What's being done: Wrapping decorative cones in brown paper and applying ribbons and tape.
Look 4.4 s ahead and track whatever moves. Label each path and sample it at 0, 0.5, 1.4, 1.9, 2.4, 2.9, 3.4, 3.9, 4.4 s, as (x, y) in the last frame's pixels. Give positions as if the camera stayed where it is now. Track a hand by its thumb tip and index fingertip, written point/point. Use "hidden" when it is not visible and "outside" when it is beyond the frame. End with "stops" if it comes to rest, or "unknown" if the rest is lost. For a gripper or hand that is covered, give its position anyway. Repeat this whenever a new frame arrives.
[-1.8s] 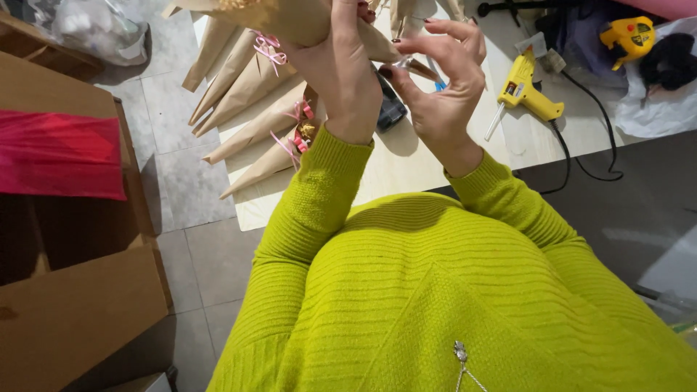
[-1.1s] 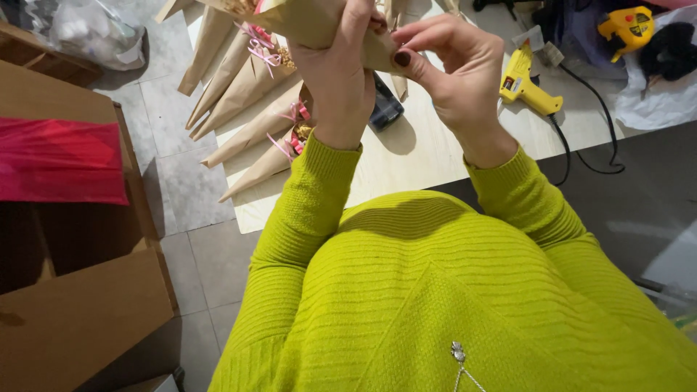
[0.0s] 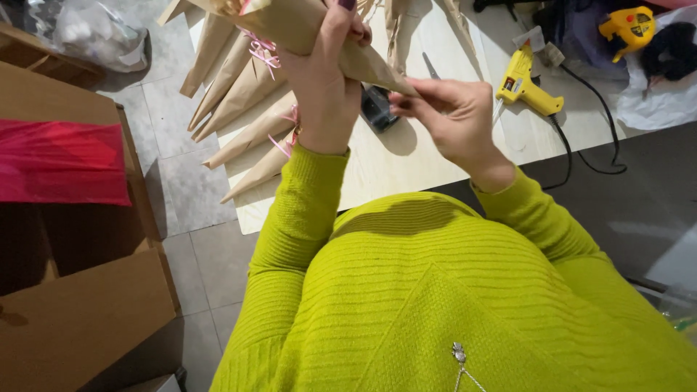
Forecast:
brown paper cone bouquet: (316, 35) (358, 64) (231, 96) (261, 113) (283, 116) (329, 111) (350, 126) (317, 141) (317, 141)
black tape dispenser: (378, 107) (369, 93) (357, 75) outside outside hidden hidden hidden hidden
left hand: (342, 7)/(340, 16) (398, 100)/(394, 53) (273, 115)/(256, 99) (304, 135)/(291, 102) (330, 139)/(319, 121) (358, 131)/(334, 98) (283, 195)/(292, 199) (279, 167)/(292, 175) (316, 192)/(330, 192)
right hand: (407, 95)/(397, 79) (375, 139)/(384, 106) (359, 103)/(377, 62) outside outside (348, 167)/(344, 132) (361, 154)/(364, 133) (345, 140)/(353, 103) (391, 154)/(385, 152)

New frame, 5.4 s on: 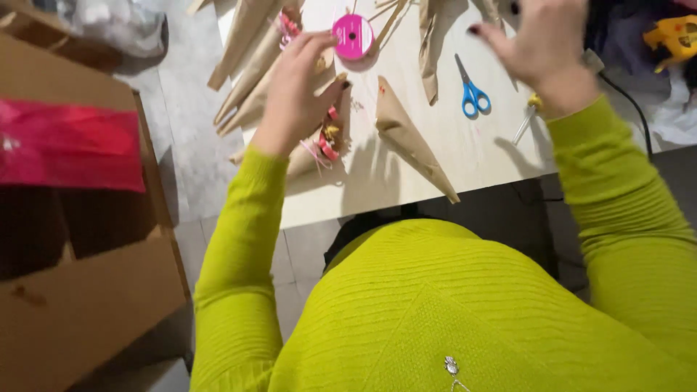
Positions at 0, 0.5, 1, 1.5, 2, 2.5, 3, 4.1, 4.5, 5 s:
brown paper cone bouquet: (406, 136) (432, 127) (387, 114) stops
pink ribbon spool: (352, 36) (380, 29) (411, 14) (334, 183) (341, 198) (375, 191) stops
thin light pink ribbon: hidden hidden (408, 66) (410, 132) (404, 160) (400, 137) (395, 171) (402, 167) (395, 178) (394, 154)
left hand: (342, 80)/(336, 40) (376, 54)/(380, 8) (392, 56)/outside (342, 199)/(345, 151) (374, 187)/(371, 149) (353, 157)/(359, 151) (387, 154)/(394, 148) (371, 185)/(374, 189) (377, 165)/(383, 167) (382, 171)/(393, 169)
right hand: (468, 39)/(496, 4) (431, 160)/(443, 135) (417, 95)/(453, 18) (470, 116)/(463, 123) (437, 139)/(434, 144) (446, 121)/(443, 127) (418, 147)/(403, 136) (438, 153)/(436, 156) (403, 154)/(398, 157) (408, 143)/(407, 152)

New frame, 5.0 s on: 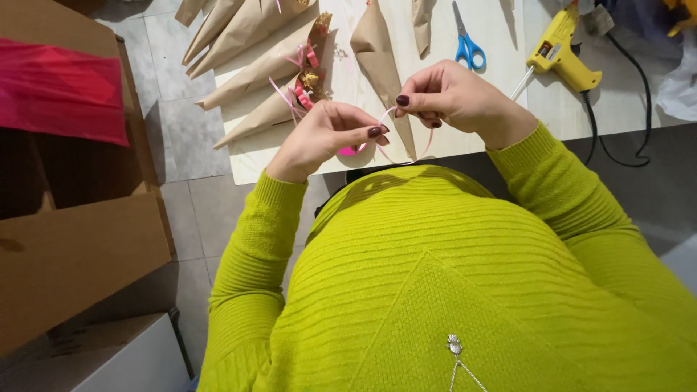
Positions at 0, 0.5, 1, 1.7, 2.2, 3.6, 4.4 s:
thin light pink ribbon: (387, 114) (381, 111) (379, 113) (380, 113) (380, 114) (377, 126) (378, 117)
left hand: (372, 132)/(385, 131) (375, 124)/(385, 98) (372, 118)/(380, 106) (367, 117)/(373, 113) (377, 122)/(375, 94) (367, 122)/(367, 110) (373, 119)/(362, 87)
right hand: (403, 102)/(401, 113) (396, 112)/(393, 122) (396, 116)/(394, 126) (404, 101)/(395, 97) (385, 113)/(384, 100) (388, 123)/(382, 121) (386, 112)/(383, 107)

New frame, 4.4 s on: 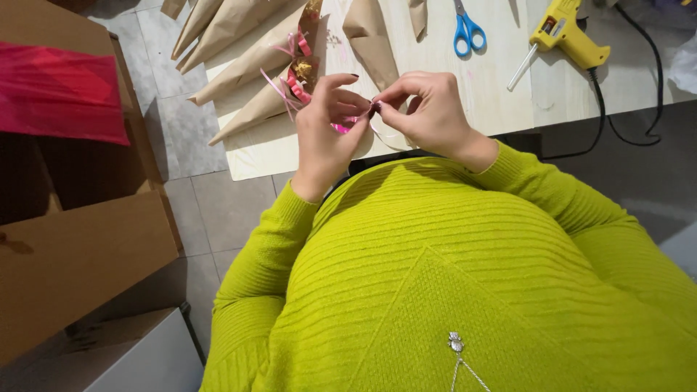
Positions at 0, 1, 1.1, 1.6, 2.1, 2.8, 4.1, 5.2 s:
left hand: (368, 113)/(354, 80) (371, 111)/(376, 98) (373, 112)/(379, 99) (369, 108)/(373, 100) (358, 116)/(362, 111) (376, 121)/(378, 102) (376, 117)/(358, 79) (366, 101)/(366, 93)
right hand: (381, 106)/(377, 100) (387, 99)/(385, 96) (387, 100)/(385, 98) (388, 99)/(385, 93) (408, 78)/(409, 81) (401, 84)/(393, 82) (388, 94)/(383, 97) (388, 99)/(382, 100)

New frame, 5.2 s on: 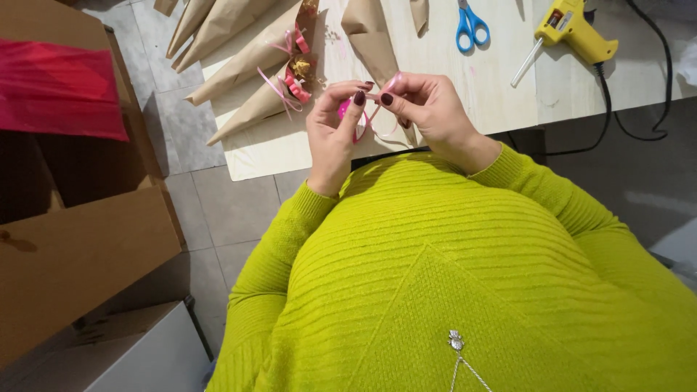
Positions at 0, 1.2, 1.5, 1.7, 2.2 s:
right hand: (384, 99)/(379, 100) (388, 98)/(381, 95) (393, 87)/(388, 88) (404, 75)/(398, 79) (388, 95)/(386, 93)

